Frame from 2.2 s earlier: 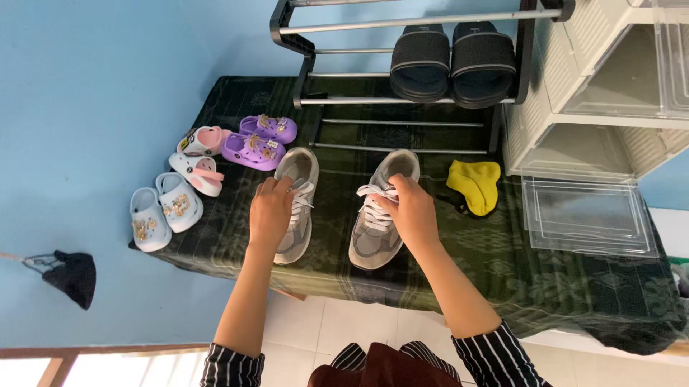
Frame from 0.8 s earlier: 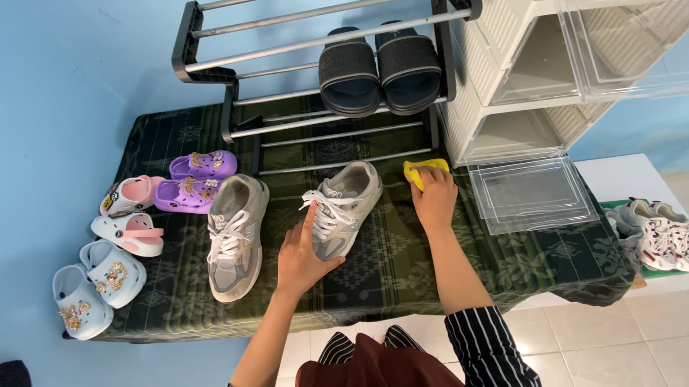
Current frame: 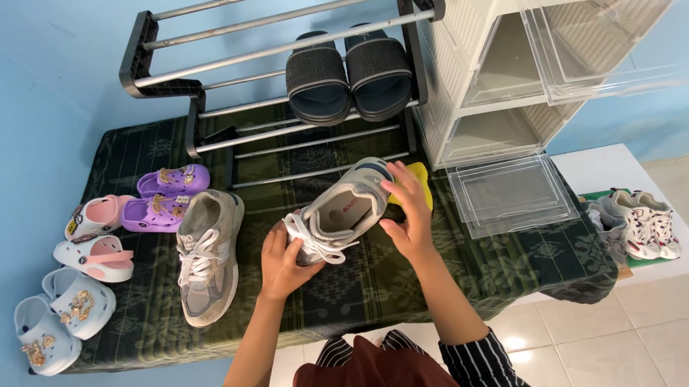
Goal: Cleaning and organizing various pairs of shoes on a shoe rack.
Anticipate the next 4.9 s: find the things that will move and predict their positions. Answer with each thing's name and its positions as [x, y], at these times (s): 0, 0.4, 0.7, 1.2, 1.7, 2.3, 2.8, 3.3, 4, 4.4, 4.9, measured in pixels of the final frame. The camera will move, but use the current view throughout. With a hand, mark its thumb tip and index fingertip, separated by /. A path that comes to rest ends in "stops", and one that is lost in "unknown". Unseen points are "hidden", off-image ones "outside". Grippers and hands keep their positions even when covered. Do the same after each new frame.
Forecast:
grey sneaker with white laces: [339, 213] [340, 214] [345, 212] [340, 210] [336, 211] [333, 214] [339, 215] [334, 213] [327, 231] stops
yellow cleaning cloth: [418, 185] [418, 185] [418, 185] [418, 185] [418, 185] [418, 185] [408, 182] [394, 184] stops
left hand: [326, 255]/[301, 232] [322, 253]/[312, 230] [326, 255]/[312, 225] [318, 260]/[308, 196] [321, 255]/[306, 208] [307, 254]/[287, 215] [309, 252]/[277, 211] [311, 252]/[287, 213] [303, 242]/[277, 214] [298, 241]/[274, 215] [297, 239]/[273, 216]
right hand: [379, 218]/[386, 182] [389, 233]/[381, 198] [386, 225]/[383, 193] [381, 193]/[385, 173] [380, 190]/[386, 175] [388, 190]/[386, 182] [407, 195]/[415, 177] [366, 210]/[384, 175] [344, 264]/[354, 242] [350, 251]/[351, 247] [344, 246]/[347, 248]

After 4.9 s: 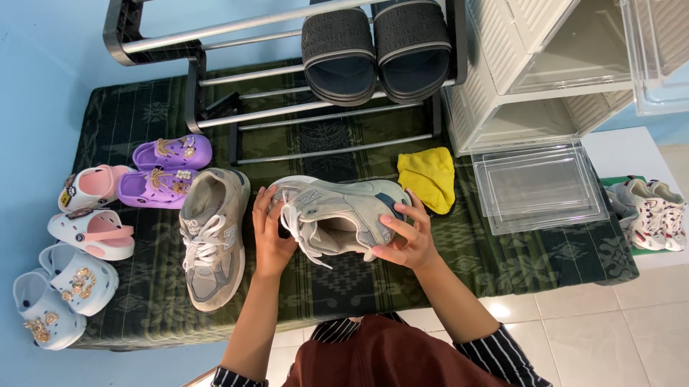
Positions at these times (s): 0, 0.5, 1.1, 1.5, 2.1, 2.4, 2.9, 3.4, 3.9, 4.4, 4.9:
grey sneaker with white laces: [340, 216] [343, 216] [359, 193] [358, 174] stops
yellow cleaning cloth: [427, 178] [427, 178] [427, 178] [425, 176] [440, 177] [453, 194] [378, 201] [416, 202] [383, 203] [379, 197] [404, 199]
left hand: [308, 224]/[284, 200] [309, 226]/[287, 197] [332, 236]/[317, 194] [317, 211]/[306, 185] [321, 203]/[305, 178] stops
right hand: [363, 238]/[372, 246] [362, 241]/[378, 247] [384, 200]/[417, 162] [428, 174]/[430, 151] [449, 171]/[449, 162] [419, 202]/[431, 175] [364, 202]/[352, 185] [397, 191]/[394, 173] [362, 205]/[353, 187] [366, 200]/[359, 186] [396, 193]/[391, 179]

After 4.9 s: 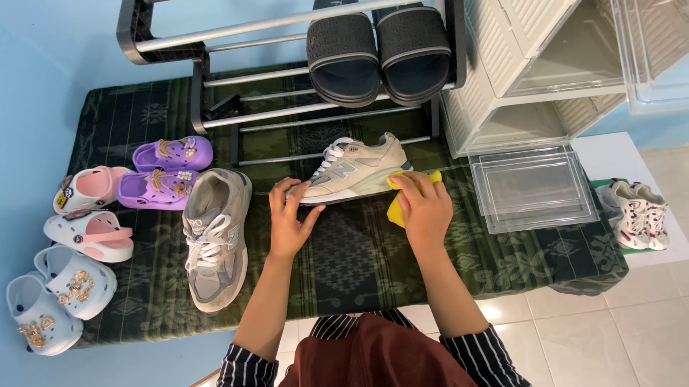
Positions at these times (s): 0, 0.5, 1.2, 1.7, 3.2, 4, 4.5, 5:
yellow cleaning cloth: [409, 197] [411, 197] [415, 197] [395, 197] [390, 197] [393, 201] [393, 199] [395, 194]
right hand: [398, 192]/[393, 178] [400, 192]/[396, 180] [406, 188]/[401, 173] [388, 190]/[386, 178] [369, 199]/[366, 184] [386, 191]/[386, 178] [378, 194]/[376, 181] [382, 195]/[373, 183]

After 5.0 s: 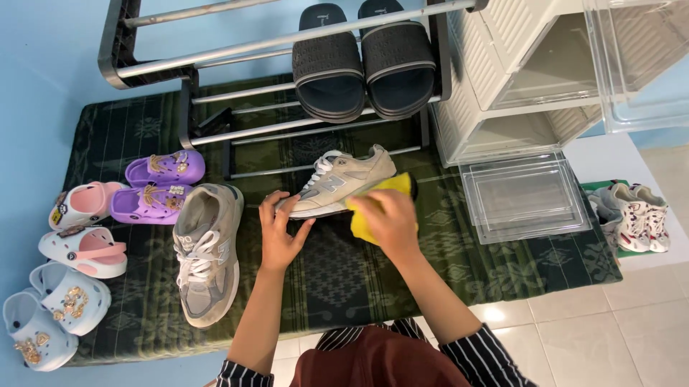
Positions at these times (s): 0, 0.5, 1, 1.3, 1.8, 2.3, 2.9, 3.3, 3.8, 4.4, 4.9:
yellow cleaning cloth: [381, 205] [392, 212] [391, 213] [384, 208] [395, 213] [344, 202] [339, 211] [390, 220] [396, 212] stops
left hand: [313, 219]/[298, 197] [313, 218]/[297, 197] [313, 218]/[297, 197] [314, 218]/[298, 197] [313, 219]/[297, 198] [309, 222]/[291, 199] [309, 225]/[294, 200] [314, 222]/[294, 199] [310, 216]/[291, 192] [368, 203]/[367, 170] [376, 204]/[373, 152]
right hand: [369, 206]/[359, 194] [401, 189]/[404, 180] [397, 190]/[401, 180] [373, 207]/[372, 196] [408, 188]/[409, 179] [307, 225]/[296, 210] [313, 234]/[304, 219] [395, 201]/[389, 187] [409, 184]/[408, 176] [420, 179]/[418, 170] [411, 185]/[408, 175]

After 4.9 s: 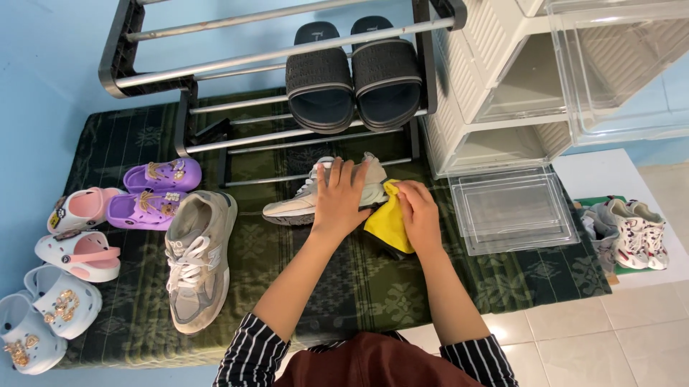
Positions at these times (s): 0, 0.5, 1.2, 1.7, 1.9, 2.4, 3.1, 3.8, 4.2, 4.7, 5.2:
yellow cleaning cloth: [390, 220] [397, 221] [378, 217] [359, 222] [362, 204] [341, 199] [346, 195] [346, 199] [342, 196] [332, 196] [336, 197]
left hand: [368, 213]/[364, 162] [368, 217]/[361, 167] [349, 235]/[310, 193] [331, 238]/[316, 193] [345, 231]/[300, 192] [310, 220]/[272, 181] [299, 222]/[287, 199] stops
right hand: [399, 194]/[397, 185] [409, 194]/[406, 184] [388, 196]/[379, 192] [372, 201]/[361, 194] [360, 207]/[351, 200] [323, 214]/[312, 199] [335, 213]/[327, 200] [319, 217]/[311, 204] [319, 222]/[309, 206] [305, 220]/[296, 207] [307, 220]/[299, 205]

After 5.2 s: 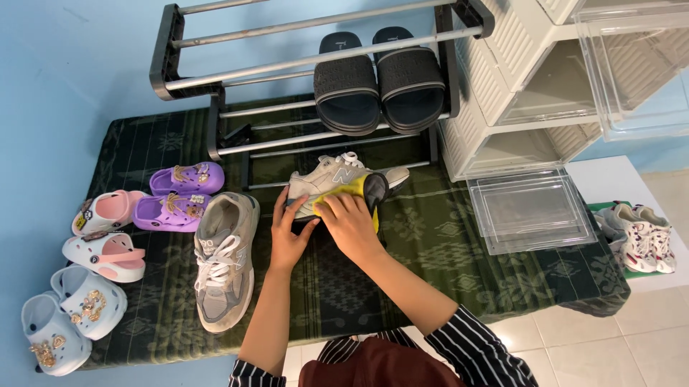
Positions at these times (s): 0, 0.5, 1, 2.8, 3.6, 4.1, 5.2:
yellow cleaning cloth: [355, 196] [384, 200] [388, 199] [398, 205] [403, 203] stops
left hand: [319, 221]/[306, 196] [316, 220]/[327, 202] [317, 219]/[326, 202] [316, 218]/[325, 203] [316, 218]/[324, 203] [315, 218]/[324, 202] [303, 216]/[280, 189]
right hand: [326, 218]/[319, 204] [367, 216]/[358, 200] [369, 210]/[364, 198] [413, 192]/[403, 178] [421, 187]/[414, 171] [421, 186]/[416, 170] [418, 185]/[419, 165]

